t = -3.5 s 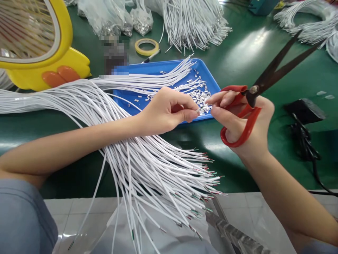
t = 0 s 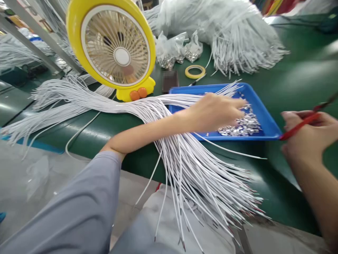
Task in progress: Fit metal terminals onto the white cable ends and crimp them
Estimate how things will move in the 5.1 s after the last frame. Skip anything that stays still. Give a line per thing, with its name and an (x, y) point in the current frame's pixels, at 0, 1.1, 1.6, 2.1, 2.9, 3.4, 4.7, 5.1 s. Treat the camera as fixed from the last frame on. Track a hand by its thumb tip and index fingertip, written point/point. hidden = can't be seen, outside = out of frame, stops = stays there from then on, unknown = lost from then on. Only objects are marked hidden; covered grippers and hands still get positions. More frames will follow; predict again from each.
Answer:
red-handled scissors: (315, 113) (330, 123) hidden hidden hidden hidden hidden outside
white cable: hidden (266, 166) (294, 84) (294, 87) (278, 85) (292, 93) (293, 97) (278, 86)
left hand: (223, 111)/(216, 116) (298, 177)/(285, 177) outside (334, 88)/(312, 99) outside/(312, 85) outside/(315, 98) outside/(308, 99) outside/(317, 76)
right hand: (283, 113)/(291, 114) (302, 112)/(299, 118) outside outside outside outside outside (323, 75)/outside

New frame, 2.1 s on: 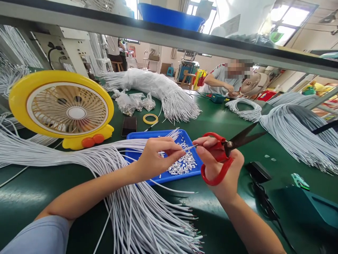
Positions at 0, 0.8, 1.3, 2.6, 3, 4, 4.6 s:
red-handled scissors: (228, 145) (211, 141) (211, 140) (212, 142) (200, 145) (185, 145) (199, 142)
white cable: (174, 152) (168, 151) (172, 156) (174, 157) (167, 152) (160, 148) (161, 143)
left hand: (187, 153)/(184, 156) (183, 144)/(180, 151) (187, 148)/(181, 158) (190, 156)/(183, 156) (182, 145)/(180, 147) (177, 142)/(180, 146) (177, 135)/(174, 139)
right hand: (197, 145)/(202, 148) (191, 144)/(193, 148) (188, 145)/(194, 147) (186, 149)/(192, 149) (187, 143)/(192, 144) (175, 155)/(191, 155) (183, 141)/(192, 144)

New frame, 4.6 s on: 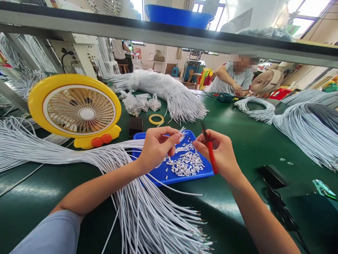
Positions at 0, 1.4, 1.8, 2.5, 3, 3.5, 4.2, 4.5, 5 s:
red-handled scissors: (209, 143) (217, 143) (217, 144) (204, 144) (210, 152) (212, 153) (218, 154) (215, 147) (237, 155)
white cable: (168, 144) (177, 151) (177, 151) (203, 240) hidden hidden hidden hidden hidden
white cable: hidden hidden hidden hidden hidden hidden (182, 151) (196, 203) (183, 163)
left hand: (185, 136)/(182, 140) (195, 152)/(185, 153) (199, 154)/(188, 153) (216, 253)/(215, 249) outside (158, 155)/(159, 152) (186, 156)/(184, 161) (213, 212)/(210, 217) (206, 168)/(197, 171)
right hand: (191, 142)/(200, 145) (192, 149)/(199, 148) (193, 149)/(202, 148) (193, 144)/(197, 146) (202, 154)/(204, 155) (204, 153)/(206, 155) (207, 153)/(210, 155) (202, 148)/(203, 150) (205, 159)/(212, 161)

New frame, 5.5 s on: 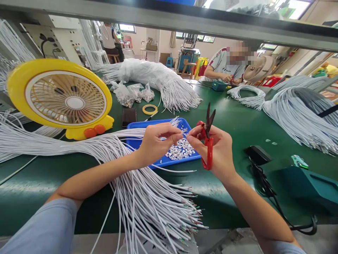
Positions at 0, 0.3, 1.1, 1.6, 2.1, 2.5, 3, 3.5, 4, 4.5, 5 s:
red-handled scissors: (207, 133) (201, 128) (188, 136) (195, 125) (214, 133) (211, 132) (219, 127) (208, 133) (192, 128) (195, 123) (195, 121)
white cable: (169, 138) (167, 131) (165, 134) (158, 122) (173, 142) (173, 142) (170, 137) (171, 139) (191, 205) (194, 223) hidden
left hand: (186, 134)/(183, 137) (179, 127)/(179, 131) (178, 133)/(183, 136) (172, 120)/(174, 122) (188, 143)/(189, 144) (187, 140)/(187, 143) (189, 140)/(183, 140) (188, 139)/(183, 141) (198, 208)/(198, 205) (198, 224)/(195, 214) (154, 136)/(157, 138)
right hand: (188, 136)/(191, 137) (187, 135)/(195, 134) (180, 144)/(192, 143) (184, 134)/(196, 136) (188, 138)/(198, 139) (188, 137)/(198, 139) (195, 131)/(198, 134) (188, 137)/(192, 136) (191, 132)/(193, 135) (192, 129)/(197, 132) (193, 127)/(197, 130)

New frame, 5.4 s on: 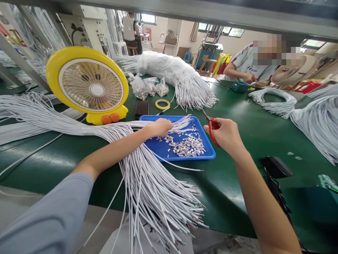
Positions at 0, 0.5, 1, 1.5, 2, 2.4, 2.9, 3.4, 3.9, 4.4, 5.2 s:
red-handled scissors: (210, 121) (212, 119) (211, 118) (212, 118) (237, 111) (244, 110) (238, 126) (235, 130) (220, 129) (217, 125) (201, 131)
white cable: hidden hidden hidden hidden (185, 126) (194, 150) (191, 134) (188, 136) (185, 134) (182, 128) (180, 126)
left hand: (166, 131)/(167, 132) (170, 124)/(169, 124) (157, 129)/(160, 128) (156, 128)/(159, 127) (181, 128)/(186, 127) (202, 149)/(202, 157) (198, 134)/(202, 137) (198, 138)/(199, 139) (198, 129)/(196, 134) (195, 120)/(195, 125) (193, 127)/(197, 128)
right hand: (206, 127)/(211, 131) (206, 124)/(212, 129) (205, 124)/(212, 129) (206, 124)/(215, 130) (221, 115)/(223, 117) (222, 113)/(224, 116) (208, 131)/(216, 129) (206, 132)/(214, 132) (200, 133)/(206, 136) (203, 130)/(210, 132) (193, 137)/(209, 139)

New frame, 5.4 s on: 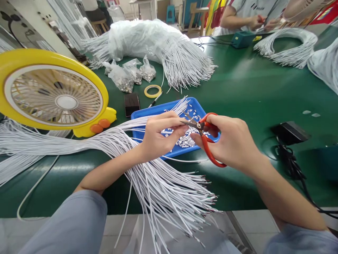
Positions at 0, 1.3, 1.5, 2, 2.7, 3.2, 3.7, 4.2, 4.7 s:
red-handled scissors: (200, 126) (241, 120) (236, 136) (235, 125) (241, 116) (229, 123) (201, 112) (207, 108) (240, 88)
white cable: (172, 128) (182, 143) (184, 146) (183, 143) (180, 141) (183, 141) (206, 194) hidden hidden
left hand: (188, 127)/(194, 127) (195, 136)/(196, 142) (199, 139)/(197, 147) (203, 143)/(196, 146) (195, 135)/(194, 144) (200, 137)/(194, 145) (217, 199)/(211, 197) (172, 129)/(170, 134) (205, 160)/(202, 162)
right hand: (190, 136)/(208, 135) (203, 131)/(217, 130) (197, 142)/(214, 141) (197, 137)/(216, 137) (205, 129)/(215, 132) (196, 135)/(210, 134) (201, 121)/(203, 122) (205, 116)/(212, 118) (218, 98)/(223, 100)

